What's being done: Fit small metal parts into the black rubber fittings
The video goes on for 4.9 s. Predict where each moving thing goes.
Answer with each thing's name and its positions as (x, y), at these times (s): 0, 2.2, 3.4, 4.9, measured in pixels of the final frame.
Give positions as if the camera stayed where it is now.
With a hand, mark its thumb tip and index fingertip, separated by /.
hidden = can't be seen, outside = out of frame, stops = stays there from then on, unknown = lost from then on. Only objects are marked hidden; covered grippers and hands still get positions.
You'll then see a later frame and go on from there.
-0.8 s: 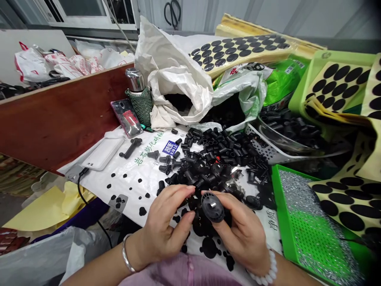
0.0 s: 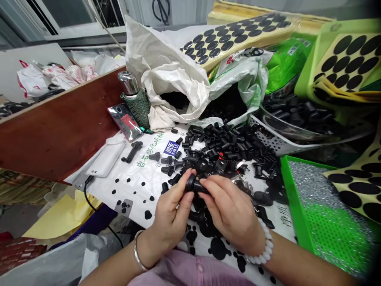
black round disc with metal bolt: (191, 184) (174, 175) (179, 177) (173, 173)
black cylindrical rubber fitting: (199, 187) hidden (186, 182) (180, 177)
left hand: (189, 196)/(190, 171) (172, 179)/(177, 165) (177, 185)/(180, 169) (171, 174)/(176, 164)
right hand: (206, 193)/(202, 181) (179, 184)/(180, 187) (181, 184)/(179, 187) (179, 182)/(181, 175)

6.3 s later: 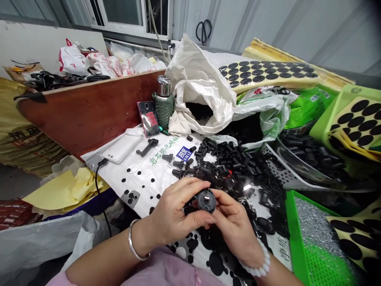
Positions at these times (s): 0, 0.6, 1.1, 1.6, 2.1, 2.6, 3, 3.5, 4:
black round disc with metal bolt: (206, 201) (211, 211) (210, 210) (203, 194) (199, 187) (199, 187) (198, 183) (199, 184) (195, 181)
black cylindrical rubber fitting: hidden hidden (214, 217) (210, 202) (204, 192) (205, 194) (206, 193) (205, 193) (199, 187)
left hand: (213, 219)/(212, 185) (230, 240)/(216, 193) (205, 218)/(218, 196) (197, 203)/(208, 181) (194, 196)/(203, 177) (193, 197)/(202, 177) (196, 191)/(201, 175) (197, 192)/(201, 176) (193, 190)/(196, 173)
right hand: (206, 206)/(202, 195) (212, 218)/(214, 205) (215, 220)/(210, 208) (211, 207)/(207, 194) (202, 193)/(201, 198) (206, 183)/(201, 197) (204, 196)/(204, 193) (204, 195)/(205, 197) (205, 178)/(196, 197)

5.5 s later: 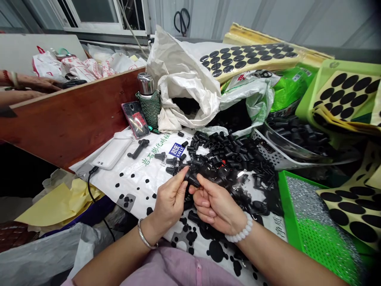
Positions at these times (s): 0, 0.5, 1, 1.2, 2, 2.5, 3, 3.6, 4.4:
black round disc with metal bolt: (189, 175) (191, 176) (185, 182) (183, 180) (159, 163) hidden hidden (169, 170) (169, 170)
black cylindrical rubber fitting: (195, 181) (198, 186) (175, 184) (168, 183) (144, 181) (140, 174) (141, 180) (155, 198) (150, 197)
small black pin: hidden hidden hidden hidden (153, 173) (154, 173) (141, 177) (161, 201) (155, 198)
left hand: (185, 184)/(189, 167) (189, 186)/(190, 168) (185, 190)/(185, 173) (182, 188)/(182, 171) (146, 185)/(147, 175) (142, 178)/(141, 169) (143, 186)/(143, 174) (151, 188)/(160, 195) (142, 190)/(153, 191)
right hand: (197, 173)/(189, 189) (201, 183)/(195, 193) (190, 187)/(189, 182) (184, 184)/(183, 168) (156, 160)/(157, 166) (158, 168)/(158, 171) (147, 171)/(144, 168) (164, 205)/(167, 210) (157, 193)/(162, 212)

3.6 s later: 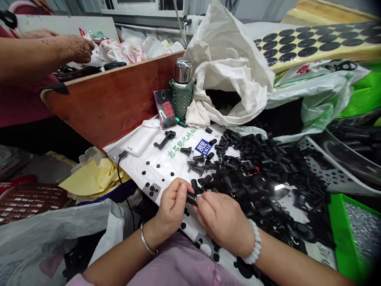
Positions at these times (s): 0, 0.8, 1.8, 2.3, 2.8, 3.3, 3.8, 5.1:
black cylindrical rubber fitting: (188, 196) (185, 195) (202, 193) (203, 199) (206, 198) (204, 198) (204, 195) (211, 214)
left hand: (185, 185)/(191, 193) (178, 186)/(187, 189) (201, 198)/(207, 186) (205, 205)/(210, 194) (205, 205)/(211, 193) (205, 203)/(211, 195) (204, 198)/(211, 192) (214, 208)/(207, 222)
right hand: (198, 206)/(198, 211) (194, 193)/(197, 214) (210, 195)/(208, 199) (217, 205)/(210, 206) (213, 200)/(217, 215) (212, 202)/(215, 214) (215, 195)/(217, 202) (226, 225)/(217, 224)

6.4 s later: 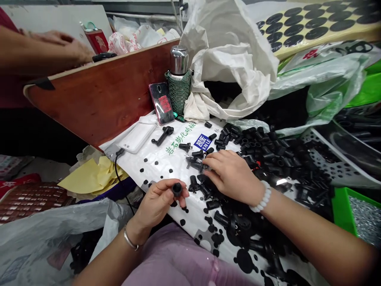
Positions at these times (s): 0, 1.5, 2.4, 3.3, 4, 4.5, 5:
black round disc with metal bolt: (197, 164) (196, 188) (239, 209) (225, 222) (210, 221) (212, 214) (213, 209)
black cylindrical rubber fitting: (177, 190) (177, 185) (202, 207) (205, 216) (200, 214) (203, 209) (204, 208)
left hand: (173, 189)/(182, 184) (174, 183)/(187, 184) (199, 212)/(211, 201) (200, 203)/(212, 217) (199, 202)/(207, 208) (204, 195)/(205, 205) (202, 204)/(208, 200)
right hand: (206, 170)/(203, 166) (207, 184)/(197, 180) (249, 210)/(249, 207) (238, 228)/(231, 226) (227, 233)/(215, 220) (225, 221)/(208, 203) (219, 217)/(210, 196)

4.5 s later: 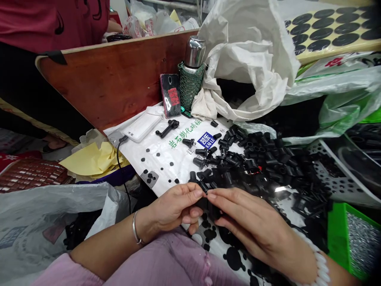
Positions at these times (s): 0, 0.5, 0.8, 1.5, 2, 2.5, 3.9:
black round disc with metal bolt: (211, 208) (211, 203) (211, 202) (213, 199) (214, 198) (212, 196) (211, 209)
left hand: (204, 190)/(204, 199) (201, 198)/(206, 195) (201, 199)/(206, 196) (201, 197)/(205, 191) (201, 199)/(203, 190) (203, 201)/(206, 191) (203, 203)/(205, 201)
right hand: (222, 217)/(208, 197) (218, 212)/(211, 191) (217, 214)/(212, 193) (210, 208)/(215, 189) (210, 205)/(214, 182) (223, 207)/(220, 196) (226, 216)/(215, 216)

